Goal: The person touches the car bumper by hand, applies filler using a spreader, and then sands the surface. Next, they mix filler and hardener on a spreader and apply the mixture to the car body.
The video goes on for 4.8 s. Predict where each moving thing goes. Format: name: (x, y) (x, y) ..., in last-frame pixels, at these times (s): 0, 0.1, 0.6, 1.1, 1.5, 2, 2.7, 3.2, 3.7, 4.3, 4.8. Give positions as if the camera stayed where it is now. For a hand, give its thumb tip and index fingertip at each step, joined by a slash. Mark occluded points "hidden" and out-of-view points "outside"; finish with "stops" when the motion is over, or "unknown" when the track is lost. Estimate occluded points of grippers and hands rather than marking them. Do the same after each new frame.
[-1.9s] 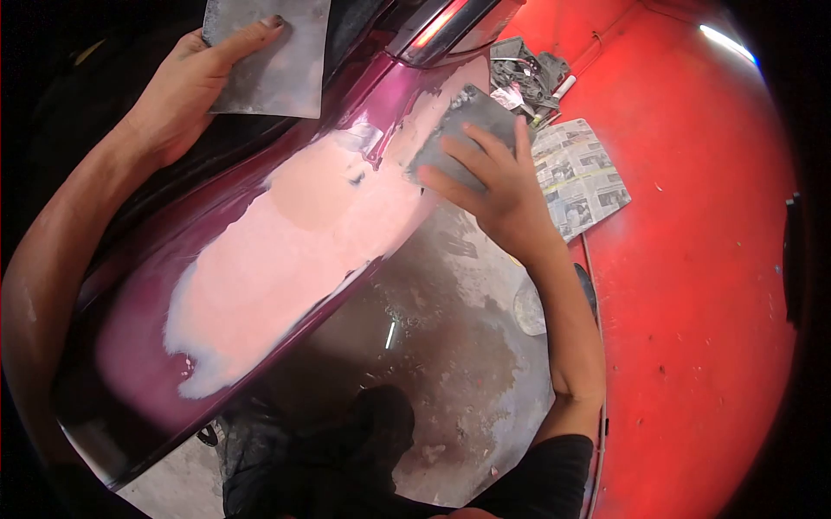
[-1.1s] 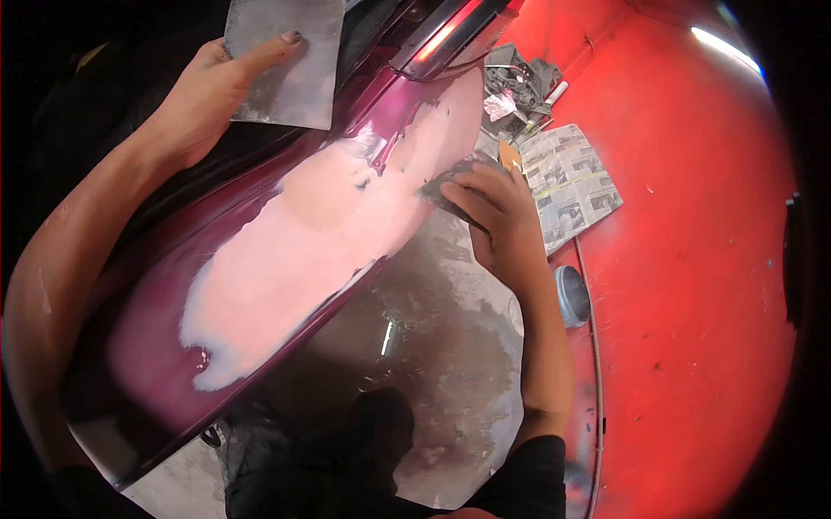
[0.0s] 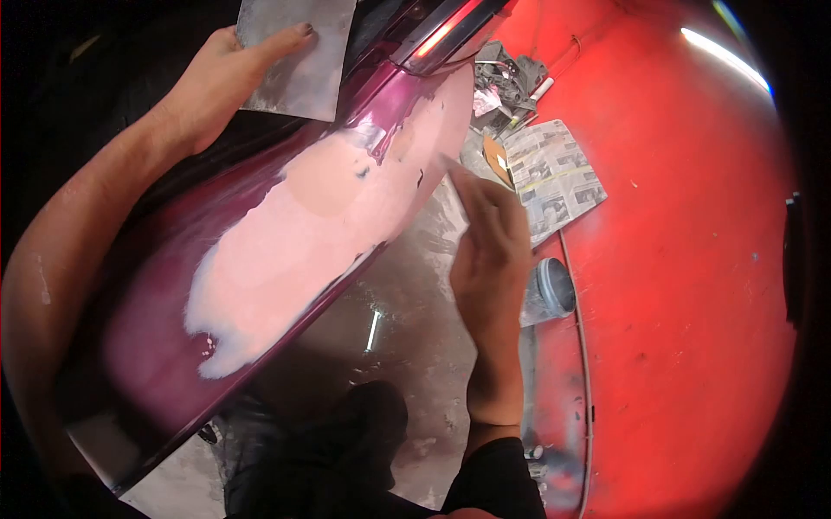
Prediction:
square metal spreader: (296, 54) (294, 47) (298, 36) (299, 39) (304, 40) (303, 40) (307, 40) (299, 35) (296, 40) (300, 49) (298, 47)
square metal spreader: (457, 182) (496, 180) (340, 359) (393, 322) (490, 124) (483, 115) (487, 123) (386, 323) (335, 372) (337, 364) (321, 369)
left hand: (306, 33)/(312, 52) (304, 30)/(310, 47) (299, 26)/(299, 30) (298, 29)/(299, 30) (307, 30)/(308, 36) (308, 29)/(307, 39) (310, 30)/(309, 40) (307, 23)/(310, 31) (298, 27)/(303, 33) (311, 35)/(316, 54) (311, 33)/(318, 51)
right hand: (474, 228)/(460, 177) (515, 243)/(511, 192) (354, 359)/(352, 350) (397, 327)/(400, 312) (492, 157)/(478, 129) (481, 139)/(461, 119) (488, 146)/(464, 126) (404, 328)/(399, 316) (347, 363)/(342, 361) (345, 360)/(342, 357) (331, 362)/(329, 360)

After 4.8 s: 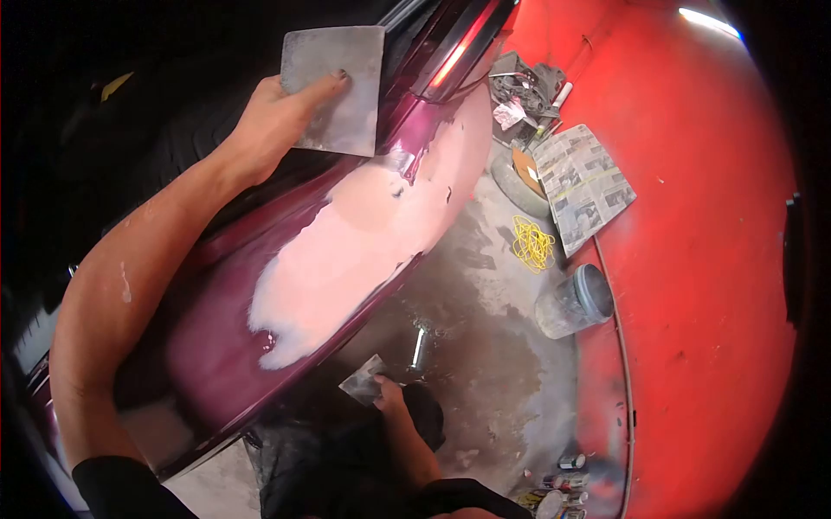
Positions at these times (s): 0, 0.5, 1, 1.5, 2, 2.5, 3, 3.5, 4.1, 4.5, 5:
square metal spreader: (332, 90) (337, 86) (338, 83) (324, 80) (325, 81) (319, 79) (312, 71) (318, 70) (319, 71) (318, 75) (319, 78)
square metal spreader: (366, 381) (369, 383) (372, 383) (374, 388) (371, 385) (407, 367) (435, 161) (429, 180) (428, 171) (428, 159) (526, 281)
left hand: (342, 78)/(349, 91) (341, 78)/(344, 85) (343, 77)/(344, 81) (328, 65)/(338, 76) (329, 62)/(340, 74) (316, 55)/(330, 68) (294, 52)/(318, 71) (303, 55)/(320, 85) (304, 57)/(322, 83) (304, 55)/(327, 77) (312, 55)/(325, 72)
right hand: (376, 374)/(374, 373) (376, 378)/(376, 377) (380, 381)/(379, 374) (381, 382)/(380, 379) (377, 382)/(377, 378) (422, 360)/(421, 357) (462, 208)/(443, 167) (404, 193)/(399, 156) (417, 184)/(404, 153) (435, 184)/(417, 157) (519, 299)/(526, 275)

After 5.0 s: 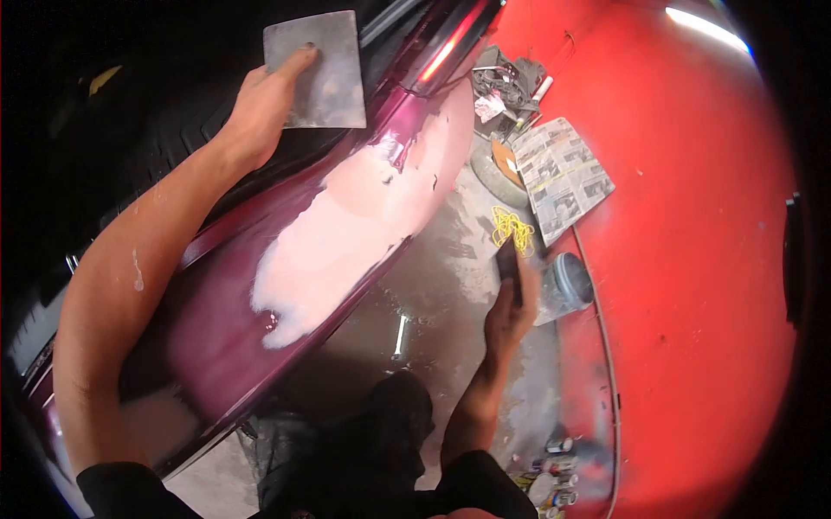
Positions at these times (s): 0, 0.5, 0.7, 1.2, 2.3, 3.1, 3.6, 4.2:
square metal spreader: (316, 71) (319, 74) (308, 85) (286, 90) (741, 274) hidden (774, 298) (762, 313)
square metal spreader: (509, 263) (376, 365) (380, 365) (398, 415) (753, 331) hidden hidden hidden
left hand: (311, 50)/(321, 66) (316, 55)/(319, 64) (302, 56)/(299, 64) (284, 82)/(281, 84) (756, 280)/(742, 319) unknown
right hand: (503, 281)/(508, 257) (388, 365)/(383, 359) (394, 365)/(389, 359) (407, 416)/(406, 408) (753, 373)/(759, 331) unknown

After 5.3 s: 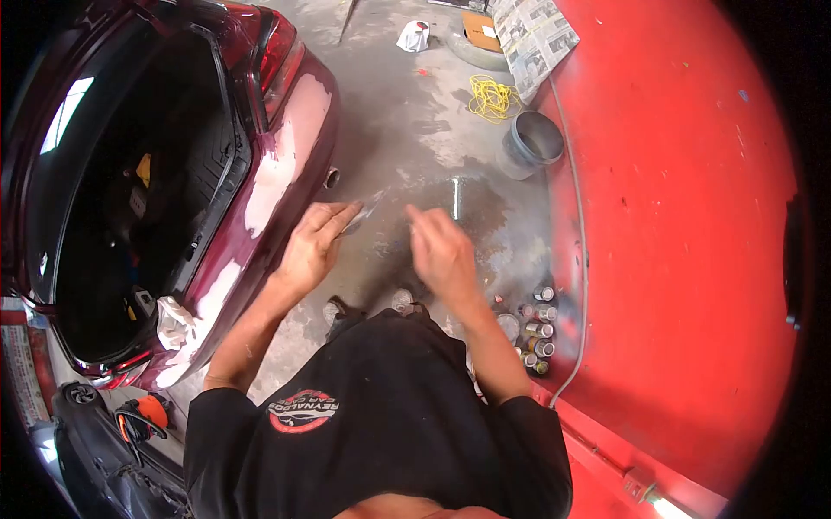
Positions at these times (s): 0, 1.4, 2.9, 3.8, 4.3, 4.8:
square metal spreader: (357, 217) (405, 228) (444, 231) (400, 208) (370, 219) (376, 217)
square metal spreader: (409, 221) (429, 252) (439, 215) (396, 228) (462, 216) (450, 225)
left hand: (340, 228)/(356, 206) (392, 243)/(399, 228) (437, 242)/(446, 227) (390, 222)/(392, 225) (367, 203)/(357, 197) (375, 202)/(361, 195)
right hand: (415, 236)/(410, 210) (436, 229)/(431, 230) (440, 215)/(422, 204) (427, 235)/(427, 225) (455, 224)/(453, 209) (451, 234)/(445, 216)

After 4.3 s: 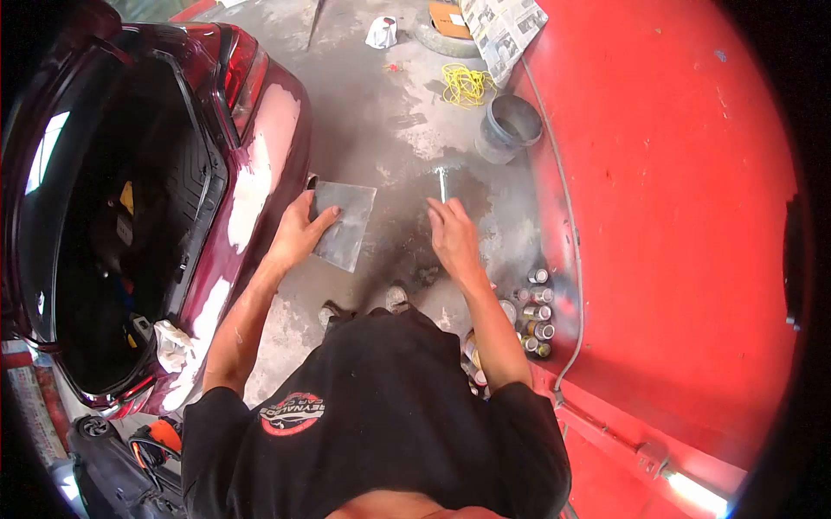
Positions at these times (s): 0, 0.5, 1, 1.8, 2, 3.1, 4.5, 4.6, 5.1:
square metal spreader: (341, 224) (347, 221) (379, 246) (383, 199) (372, 228) outside outside outside outside
square metal spreader: (434, 210) (423, 220) (430, 223) (388, 218) (465, 159) outside outside outside outside
left hand: (336, 209)/(326, 204) (343, 207)/(330, 201) (370, 243)/(362, 243) (380, 222)/(393, 225) (360, 217)/(361, 219) outside outside outside outside
right hand: (427, 219)/(423, 205) (425, 229)/(417, 212) (446, 203)/(435, 206) (422, 225)/(415, 205) (468, 170)/(467, 164) outside outside outside outside

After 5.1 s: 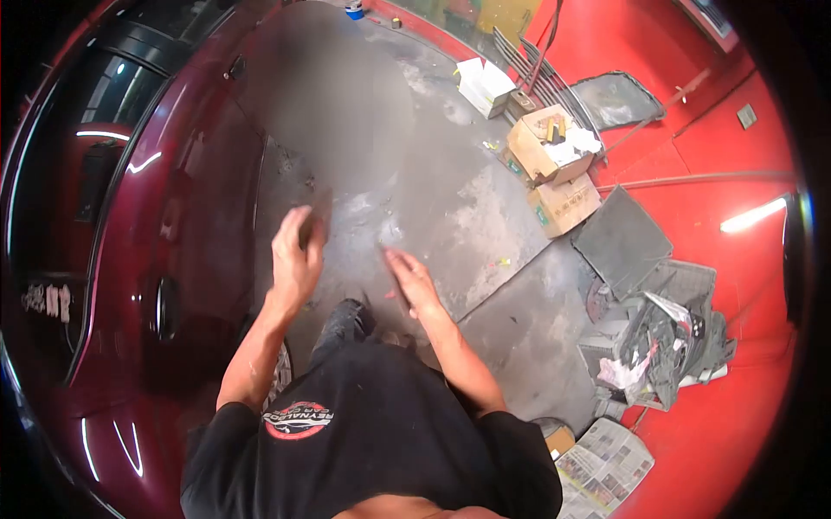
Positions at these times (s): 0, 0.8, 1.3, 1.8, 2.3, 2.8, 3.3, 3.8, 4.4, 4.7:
square metal spreader: (313, 221) (351, 48) outside outside outside outside outside outside (338, 5) (337, 5)
square metal spreader: (393, 270) (390, 16) outside outside outside outside outside outside (336, 4) (335, 4)
left hand: (320, 228)/(322, 214) (351, 49)/(353, 50) outside outside outside outside outside outside (335, 5)/(337, 7) (333, 5)/(335, 7)
right hand: (389, 251)/(383, 251) (396, 12)/(401, 10) outside outside outside outside outside outside outside/(370, 2) outside

